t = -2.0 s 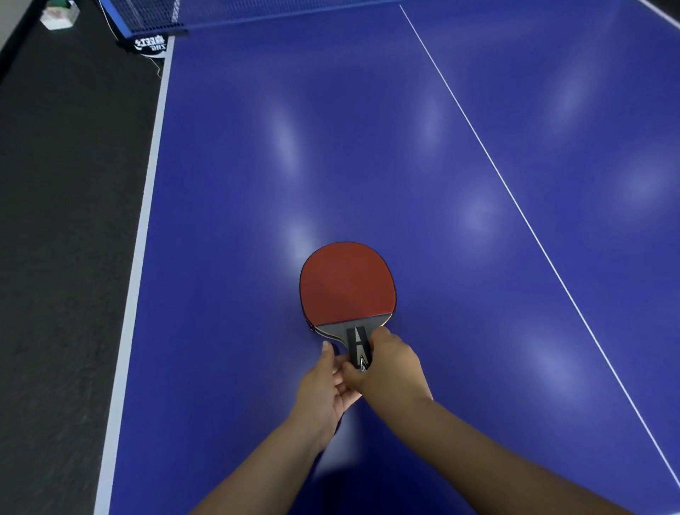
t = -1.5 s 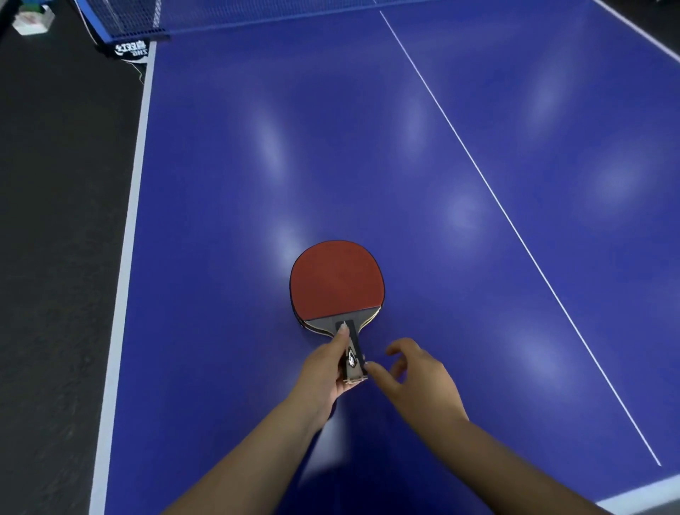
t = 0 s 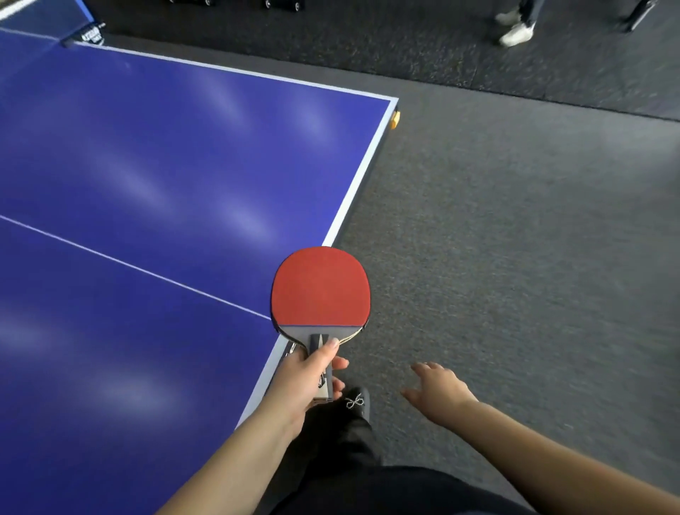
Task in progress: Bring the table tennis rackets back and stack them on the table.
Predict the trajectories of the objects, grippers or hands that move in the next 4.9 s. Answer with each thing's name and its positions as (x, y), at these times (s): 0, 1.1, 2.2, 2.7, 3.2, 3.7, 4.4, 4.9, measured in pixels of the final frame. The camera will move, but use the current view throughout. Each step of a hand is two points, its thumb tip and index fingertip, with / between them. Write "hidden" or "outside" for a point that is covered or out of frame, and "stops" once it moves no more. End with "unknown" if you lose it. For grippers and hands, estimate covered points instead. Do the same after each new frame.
stacked pair of red table tennis rackets: (321, 302) (481, 61) outside outside outside outside outside outside
left hand: (337, 339)/(339, 343) (486, 81)/(482, 93) outside outside outside outside outside outside
right hand: (401, 386)/(412, 365) (482, 184)/(489, 184) (441, 65)/(438, 64) (377, 47)/(372, 48) (317, 26)/(316, 29) (262, 12)/(261, 16) (191, 1)/(193, 5) outside

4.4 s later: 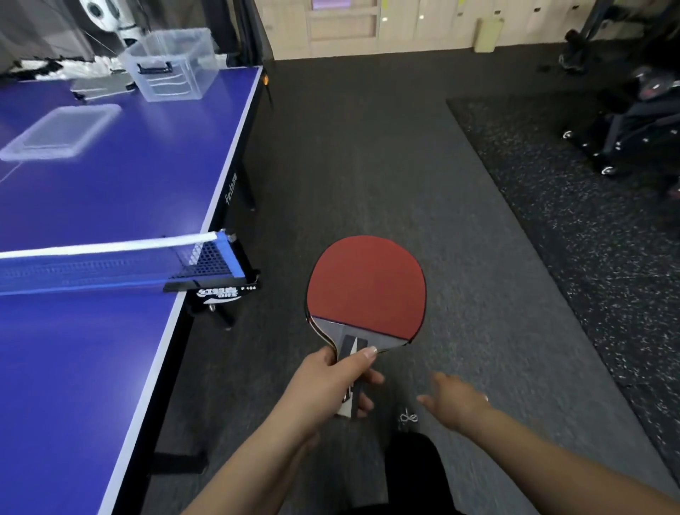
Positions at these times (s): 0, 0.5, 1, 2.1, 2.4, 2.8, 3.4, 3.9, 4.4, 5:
stacked pair of red table tennis rackets: (364, 301) (345, 157) (267, 104) (136, 149) (100, 171) (66, 193) (66, 200) (75, 210) (74, 201) (87, 178)
left hand: (373, 348)/(367, 357) (355, 198)/(353, 209) (282, 133)/(283, 143) (164, 165)/(173, 177) (129, 177)/(139, 190) (93, 197)/(106, 208) (128, 212)/(116, 214) (137, 225)/(112, 237) (129, 214)/(101, 235) (167, 147)/(149, 152)
right hand: (417, 395)/(432, 379) (393, 264)/(399, 256) (336, 194)/(342, 189) (166, 158)/(165, 163) (115, 173)/(114, 178) (83, 197)/(78, 203) (88, 206)/(80, 210) (95, 211)/(86, 214) (104, 191)/(95, 192) (197, 129)/(193, 127)

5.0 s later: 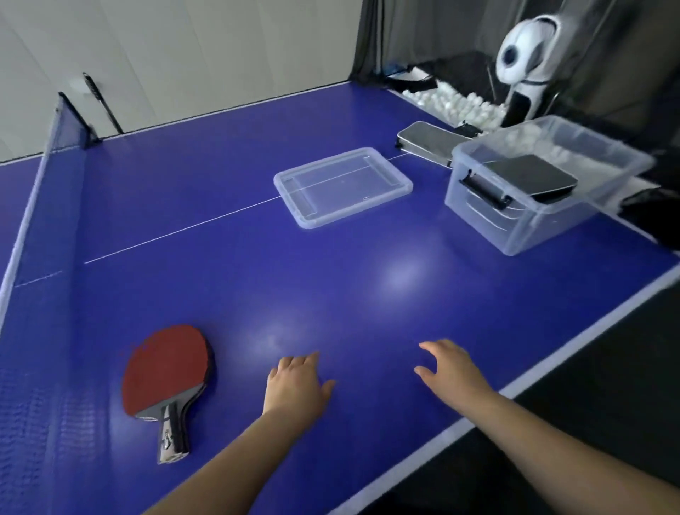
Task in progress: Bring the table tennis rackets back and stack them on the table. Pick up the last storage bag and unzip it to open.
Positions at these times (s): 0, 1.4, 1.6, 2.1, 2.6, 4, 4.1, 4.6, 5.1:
gray zippered storage bag with white piping: (433, 143) (433, 143) (433, 143) (433, 143) (433, 143) (430, 139) (435, 130) (472, 76) (442, 159)
left hand: (333, 373)/(316, 345) (496, 237)/(477, 230) (488, 214)/(469, 210) (482, 178)/(462, 178) (472, 140)/(449, 137) (473, 145)/(455, 158) (473, 144)/(452, 157) (472, 113)/(438, 115) (449, 150)/(434, 154)
right hand: (415, 363)/(422, 339) (627, 214)/(627, 203) (611, 175)/(608, 165) (559, 143)/(552, 136) (499, 111)/(494, 106) (453, 127)/(455, 117) (459, 114)/(460, 104) (518, 63)/(514, 59) (505, 144)/(499, 131)

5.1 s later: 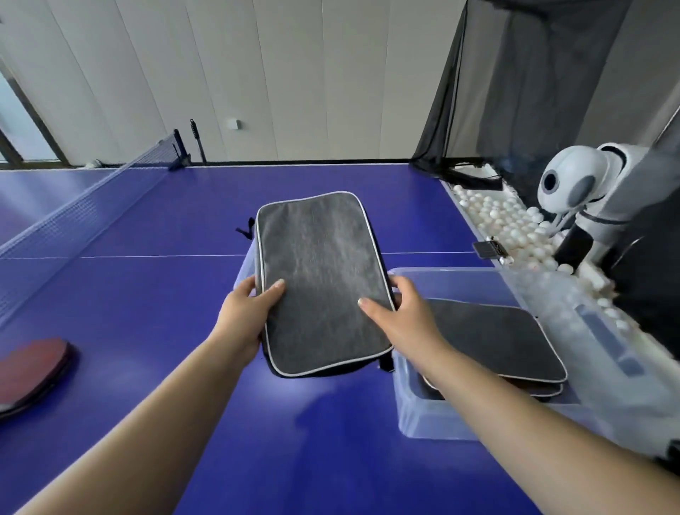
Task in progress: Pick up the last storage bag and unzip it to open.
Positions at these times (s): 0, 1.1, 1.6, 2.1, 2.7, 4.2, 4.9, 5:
gray zippered storage bag with white piping: (322, 284) (147, 347) (103, 336) (74, 341) (86, 321) (148, 347) (200, 380) (187, 371)
left hand: (284, 281)/(282, 278) (103, 345)/(110, 316) (73, 323)/(89, 300) (47, 319)/(66, 297) (48, 307)/(56, 287) (102, 336)/(109, 321) (151, 384)/(175, 366) (149, 364)/(167, 350)
right hand: (360, 298)/(378, 277) (174, 252)/(155, 246) (138, 259)/(132, 260) (127, 270)/(121, 270) (157, 290)/(152, 289) (185, 336)/(194, 332) (237, 366)/(239, 358) (224, 352)/(225, 345)

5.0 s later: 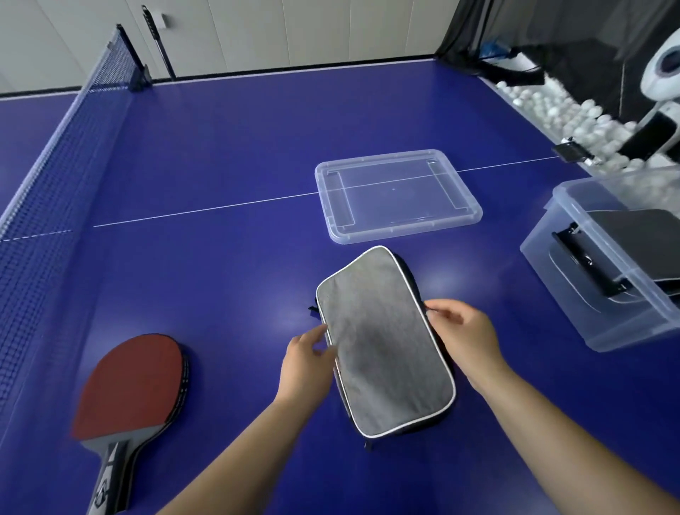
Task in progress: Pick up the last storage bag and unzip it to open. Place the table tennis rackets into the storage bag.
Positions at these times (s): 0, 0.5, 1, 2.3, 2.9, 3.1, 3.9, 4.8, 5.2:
stacked pair of red table tennis rackets: (130, 401) (130, 401) (130, 401) (130, 401) (129, 399) (128, 399) (192, 364) (401, 326) (410, 316)
gray zippered storage bag with white piping: (385, 342) (352, 353) (338, 365) (322, 361) stops
left hand: (334, 344)/(337, 323) (308, 351)/(304, 323) (235, 392)/(222, 369) (291, 390)/(276, 353) (149, 464)/(108, 473) (138, 469)/(110, 472) (211, 423)/(198, 445) (386, 385)/(369, 389) (388, 380)/(370, 380)
right hand: (429, 313)/(423, 304) (387, 328)/(372, 313) (426, 355)/(428, 332) (365, 375)/(371, 333) (365, 376)/(372, 335) (365, 376)/(372, 335) (393, 363)/(397, 325) (420, 366)/(413, 326) (421, 364)/(413, 323)

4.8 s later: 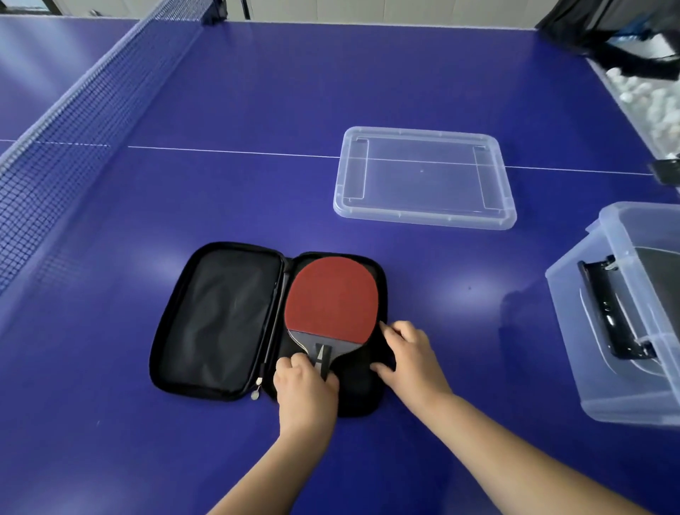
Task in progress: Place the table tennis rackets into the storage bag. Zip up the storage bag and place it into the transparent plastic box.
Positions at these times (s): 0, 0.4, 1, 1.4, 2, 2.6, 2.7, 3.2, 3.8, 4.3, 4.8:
stacked pair of red table tennis rackets: (330, 312) (333, 304) (303, 297) (303, 297) (303, 297) hidden hidden hidden hidden hidden hidden
gray zippered storage bag with white piping: (272, 324) (272, 324) (272, 324) (275, 327) (296, 304) (332, 329) (334, 329) (334, 335) (272, 317) (291, 311) (287, 312)
left hand: (325, 369)/(309, 367) (330, 365)/(311, 359) (224, 334)/(189, 308) (165, 350)/(160, 323) (318, 361)/(315, 314) (300, 306)/(275, 282) (301, 304)/(274, 285) (312, 314)/(281, 276) (253, 316)/(199, 306) (284, 326)/(226, 324) (279, 323)/(224, 322)
right hand: (371, 363)/(379, 320) (371, 361)/(380, 317) (365, 358)/(382, 315) (369, 345)/(383, 310) (305, 289)/(310, 294) (377, 325)/(383, 304) (380, 326)/(381, 304) (382, 328)/(379, 306) (347, 355)/(359, 333) (322, 392)/(338, 387) (332, 397)/(326, 400)

